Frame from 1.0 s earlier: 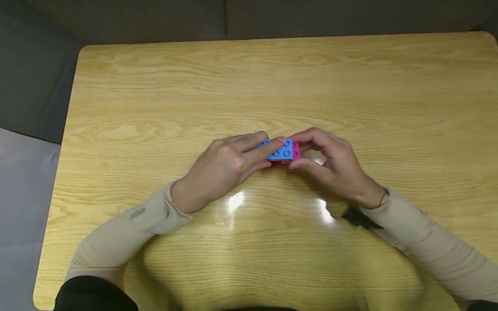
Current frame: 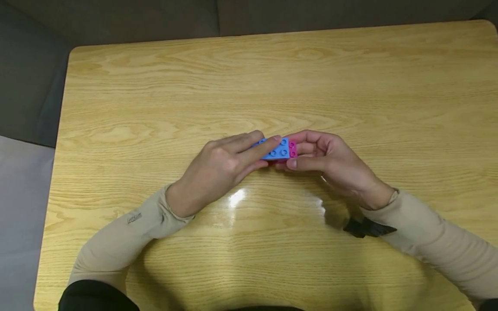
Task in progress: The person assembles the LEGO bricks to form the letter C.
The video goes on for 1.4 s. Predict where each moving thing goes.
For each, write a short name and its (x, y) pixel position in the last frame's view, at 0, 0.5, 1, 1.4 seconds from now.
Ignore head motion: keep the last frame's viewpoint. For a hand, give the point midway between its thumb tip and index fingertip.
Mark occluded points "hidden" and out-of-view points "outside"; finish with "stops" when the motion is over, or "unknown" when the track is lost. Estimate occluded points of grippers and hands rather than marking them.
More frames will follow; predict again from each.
right hand: (291, 153) (296, 148) (294, 146) (295, 143)

